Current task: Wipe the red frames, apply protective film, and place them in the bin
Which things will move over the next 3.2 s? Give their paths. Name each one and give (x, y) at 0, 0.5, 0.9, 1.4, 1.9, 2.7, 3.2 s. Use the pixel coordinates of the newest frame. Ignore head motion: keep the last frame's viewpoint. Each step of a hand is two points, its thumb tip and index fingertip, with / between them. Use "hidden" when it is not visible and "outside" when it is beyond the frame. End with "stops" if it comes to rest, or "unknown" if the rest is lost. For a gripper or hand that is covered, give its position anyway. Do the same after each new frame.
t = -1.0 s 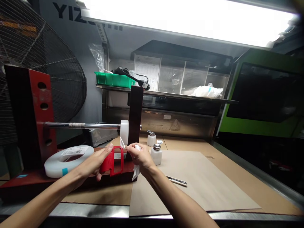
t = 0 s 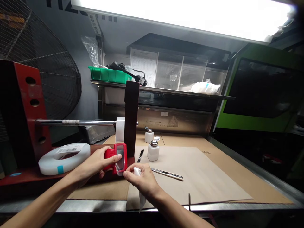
metal utility knife: (167, 174) (167, 174) (167, 172) (168, 170) (142, 142) (123, 143) (158, 172)
white wiping cloth: (141, 193) (161, 188) (173, 185) (187, 182) hidden hidden hidden
left hand: (124, 156)/(117, 156) (124, 152)/(116, 157) (122, 153)/(116, 156) (122, 154)/(114, 157) (118, 146)/(109, 158) (117, 146)/(109, 158) unknown
right hand: (124, 174)/(127, 178) (133, 179)/(119, 166) (151, 167)/(150, 166) (164, 167)/(164, 170) (144, 146)/(146, 145) (133, 142)/(133, 144) (162, 171)/(165, 170)

